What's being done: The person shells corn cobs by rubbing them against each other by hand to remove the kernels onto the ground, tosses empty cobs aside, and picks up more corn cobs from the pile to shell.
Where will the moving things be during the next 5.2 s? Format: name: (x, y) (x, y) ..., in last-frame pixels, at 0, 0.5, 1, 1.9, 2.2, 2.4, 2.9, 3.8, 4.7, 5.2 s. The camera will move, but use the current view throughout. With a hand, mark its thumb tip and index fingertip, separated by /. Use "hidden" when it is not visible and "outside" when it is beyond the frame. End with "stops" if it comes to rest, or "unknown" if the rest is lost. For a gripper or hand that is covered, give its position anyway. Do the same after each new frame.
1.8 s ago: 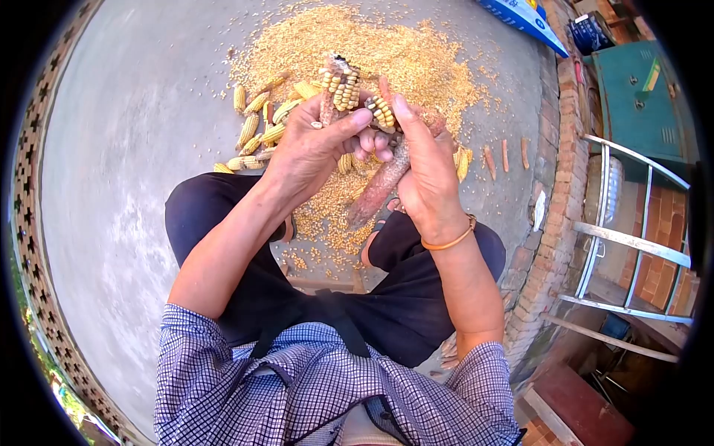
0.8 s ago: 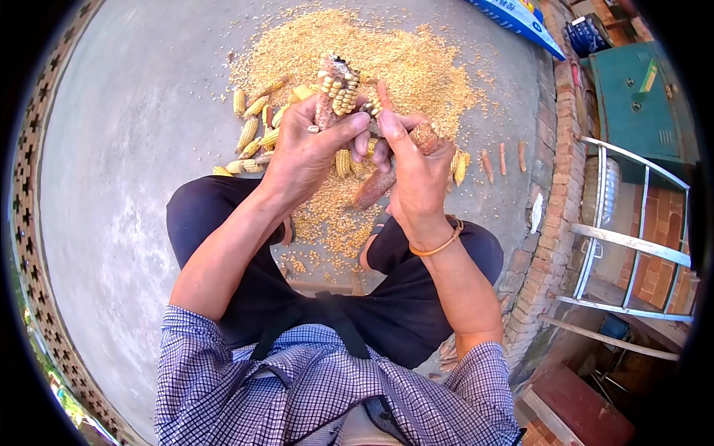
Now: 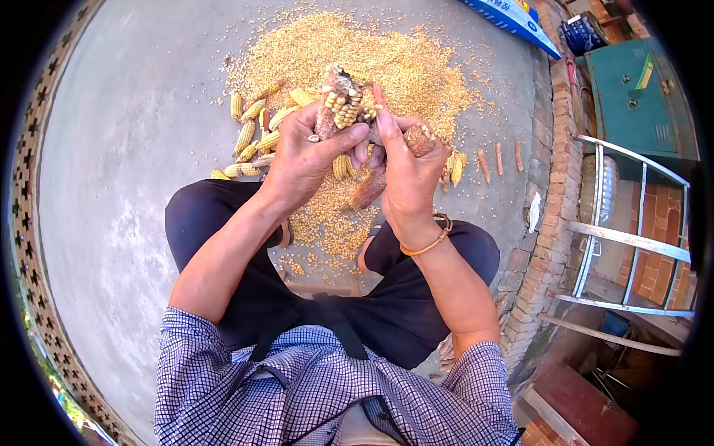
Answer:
partly shelled corn cob with dark moldy tip: (337, 100) (327, 93) (317, 93) (331, 106) (336, 112) (315, 96) (311, 96) (302, 90) (317, 94) (324, 91)
short broken corn cob piece: (369, 108) (373, 103) (365, 110) (377, 126) (375, 129) (365, 115) (361, 116) (354, 110) (384, 103) hidden
bare reddish corn cob: (394, 165) (399, 160) (400, 158) (395, 169) (396, 167) (391, 169) (396, 165) (407, 160) (425, 158) (509, 210)
left hand: (362, 128)/(367, 121) (355, 118)/(364, 93) (346, 116)/(357, 101) (361, 130)/(365, 112) (364, 134)/(371, 119) (344, 117)/(351, 99) (341, 117)/(348, 99) (337, 108)/(348, 90) (346, 115)/(363, 97) (352, 112)/(378, 106)
right hand: (382, 117)/(374, 122) (373, 120)/(379, 101) (368, 129)/(379, 112) (391, 110)/(381, 115) (391, 112)/(377, 115) (390, 110)/(379, 104) (371, 125)/(370, 116) (378, 123)/(376, 119) (402, 114)/(403, 113) (477, 305)/(479, 305)

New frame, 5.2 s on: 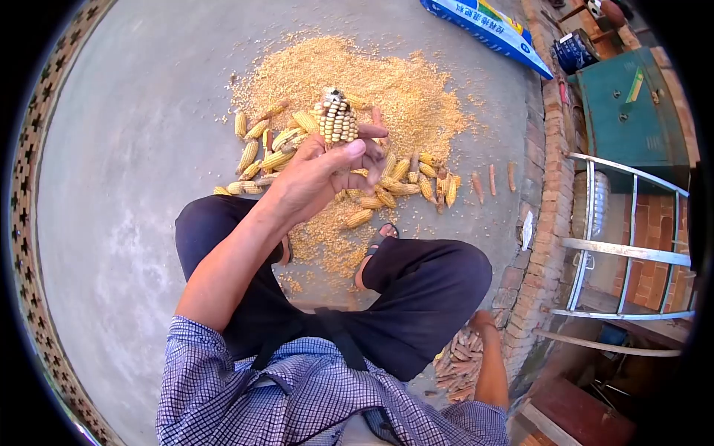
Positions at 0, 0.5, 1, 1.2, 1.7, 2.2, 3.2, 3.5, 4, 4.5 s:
partly shelled corn cob with dark moldy tip: (337, 119) (375, 149) (377, 156) (385, 159) (372, 158) (365, 159) (370, 146) (365, 150) stops
bare reddish corn cob: (499, 226) (534, 250) (422, 190) (425, 193) (404, 193) (388, 196) (382, 199) (386, 195) (383, 198) (395, 199)
left hand: (362, 140)/(383, 134) (395, 182)/(385, 153) (372, 172)/(389, 159) (378, 173)/(393, 158) (356, 132)/(386, 123) (353, 129)/(380, 122) (358, 138)/(377, 124) (347, 126)/(378, 125) (338, 123)/(372, 126) (345, 124)/(370, 122)
right hand: (471, 320)/(474, 320) (524, 237)/(530, 232) (382, 186)/(393, 138) (378, 187)/(399, 137) (366, 181)/(377, 146) (369, 167)/(373, 144) (376, 170)/(380, 133) (364, 170)/(381, 131) (351, 175)/(378, 133) (359, 180)/(382, 138)

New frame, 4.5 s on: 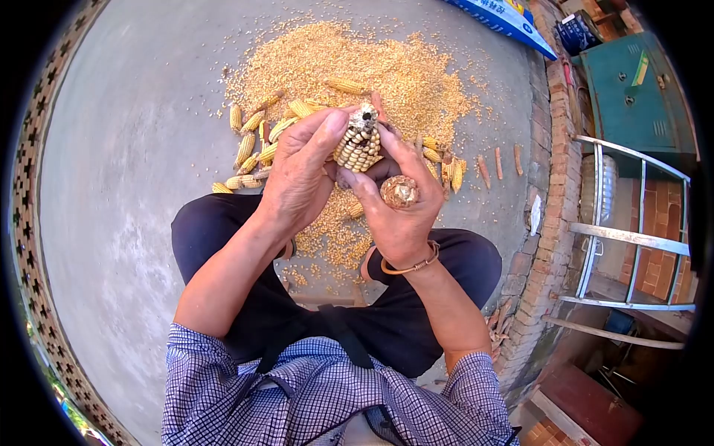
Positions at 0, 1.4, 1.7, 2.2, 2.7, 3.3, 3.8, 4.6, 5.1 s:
partly shelled corn cob with dark moldy tip: (358, 143) (372, 140) (373, 139) (370, 135) (372, 136) (376, 129) (376, 137) (390, 133) (378, 138)
bare reddish corn cob: (396, 194) (390, 190) (392, 189) (392, 190) (396, 191) (401, 188) (410, 184) (411, 193) (414, 190)
left hand: (334, 113)/(364, 108) (349, 126)/(371, 108) (350, 126)/(374, 118) (348, 121)/(377, 116) (351, 122)/(377, 125) (358, 125)/(384, 123) (347, 122)/(388, 121) (382, 146)/(400, 130) (362, 132)/(390, 141)
right hand: (355, 174)/(378, 126) (360, 161)/(382, 134) (362, 159)/(383, 134) (364, 156)/(382, 130) (367, 153)/(388, 136) (365, 156)/(389, 135) (371, 154)/(395, 140) (404, 141)/(399, 142) (403, 142)/(399, 137)

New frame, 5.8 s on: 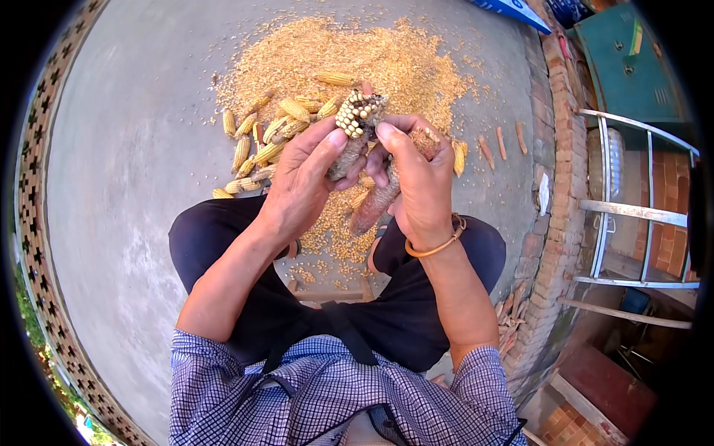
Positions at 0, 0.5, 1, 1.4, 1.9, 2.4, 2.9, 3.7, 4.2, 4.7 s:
partly shelled corn cob with dark moldy tip: (355, 128) (348, 115) (403, 118) (528, 187) hidden hidden hidden hidden hidden hidden
bare reddish corn cob: (392, 184) (403, 163) (425, 173) (517, 199) hidden hidden hidden (468, 183) stops
half-shelled yellow and red corn cob: (449, 158) (449, 158) (449, 158) (449, 158) (449, 158) (449, 158) (449, 158) (448, 153) (441, 161) (486, 145)
left hand: (338, 131)/(365, 122) (337, 134)/(349, 104) (370, 166)/(371, 130) (353, 146)/(345, 115) (343, 131)/(334, 104) (329, 128)/(323, 102) (343, 134)/(335, 107) (370, 146)/(361, 126) (369, 152)/(364, 135) (375, 154)/(369, 139)
right hand: (385, 127)/(378, 125) (373, 129)/(376, 107) (407, 122)/(410, 110) (518, 190)/(529, 184) (493, 361)/(501, 358) (456, 219)/(461, 219) (442, 199)/(448, 197) (436, 178)/(445, 166) (427, 182)/(431, 179) (482, 162)/(485, 162)

